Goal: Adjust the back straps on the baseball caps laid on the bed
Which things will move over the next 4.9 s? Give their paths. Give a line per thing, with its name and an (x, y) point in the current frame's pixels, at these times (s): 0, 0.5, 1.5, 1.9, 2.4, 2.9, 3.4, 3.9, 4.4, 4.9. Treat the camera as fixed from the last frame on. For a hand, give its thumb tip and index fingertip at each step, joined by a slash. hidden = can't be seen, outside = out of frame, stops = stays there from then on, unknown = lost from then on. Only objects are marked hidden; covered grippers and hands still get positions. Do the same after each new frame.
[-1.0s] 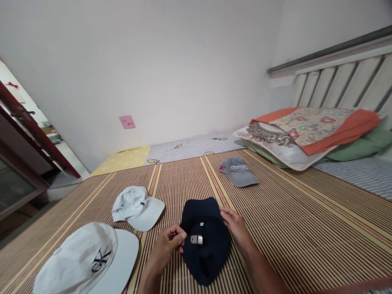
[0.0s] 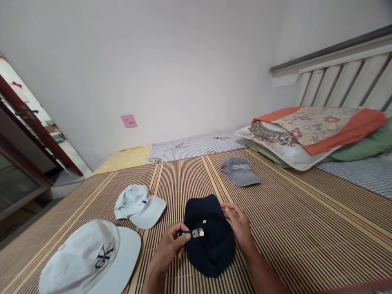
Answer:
navy baseball cap: (209, 235) (209, 234) (207, 232) (208, 230) (208, 226) stops
left hand: (192, 233)/(188, 237) (191, 229)/(187, 237) (190, 225)/(189, 230) (189, 223)/(188, 230) (191, 226)/(191, 230) (192, 227)/(194, 229) (191, 226)/(193, 226) (192, 226)/(196, 226) (192, 225)/(195, 225) (196, 226)/(199, 231)
right hand: (225, 206)/(222, 205) (225, 205)/(222, 205) (216, 243)/(205, 239) (217, 241)/(207, 234) (221, 210)/(214, 195) (217, 214)/(218, 211) (226, 202)/(223, 195) (225, 196)/(228, 201) (224, 197)/(226, 198) (209, 220)/(212, 221)

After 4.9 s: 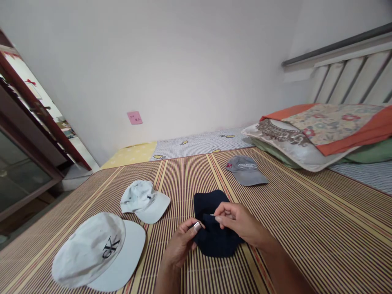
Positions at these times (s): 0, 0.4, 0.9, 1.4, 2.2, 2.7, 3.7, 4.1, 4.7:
left hand: (200, 224)/(203, 229) (201, 225)/(204, 230) (202, 224)/(205, 229) (203, 225)/(205, 231) (206, 227)/(209, 236) (206, 230)/(211, 231) (208, 229)/(211, 232) (210, 232)/(214, 237) (211, 231)/(214, 235)
right hand: (214, 218)/(217, 220) (215, 222)/(215, 223) (213, 225)/(213, 226) (214, 222)/(216, 228) (217, 225)/(218, 231) stops

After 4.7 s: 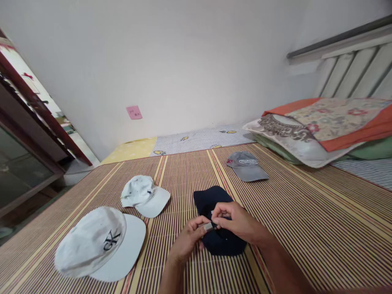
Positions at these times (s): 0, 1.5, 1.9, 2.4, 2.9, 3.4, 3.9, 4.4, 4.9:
right hand: (215, 221)/(215, 224) (213, 222)/(214, 223) (220, 224)/(217, 227) (217, 222)/(215, 222) (220, 226)/(220, 232) (228, 199)/(228, 210) (242, 188)/(236, 191) (218, 218)/(217, 224) (219, 225)/(218, 229)

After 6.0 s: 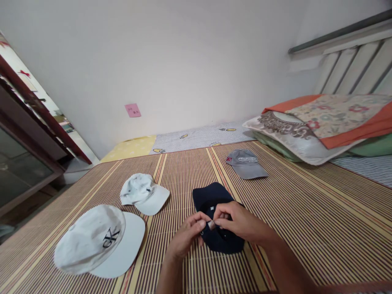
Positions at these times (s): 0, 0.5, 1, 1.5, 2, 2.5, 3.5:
left hand: (206, 221)/(211, 225) (208, 221)/(208, 228) (203, 214)/(202, 219) (205, 216)/(203, 215) (206, 217)/(203, 214) (203, 218)/(201, 213) (171, 227)/(173, 228)
right hand: (218, 222)/(217, 227) (218, 229)/(207, 221) (214, 226)/(210, 224) (215, 220)/(212, 219) (212, 221)/(212, 221) (215, 205)/(216, 213) (242, 217)/(236, 212)

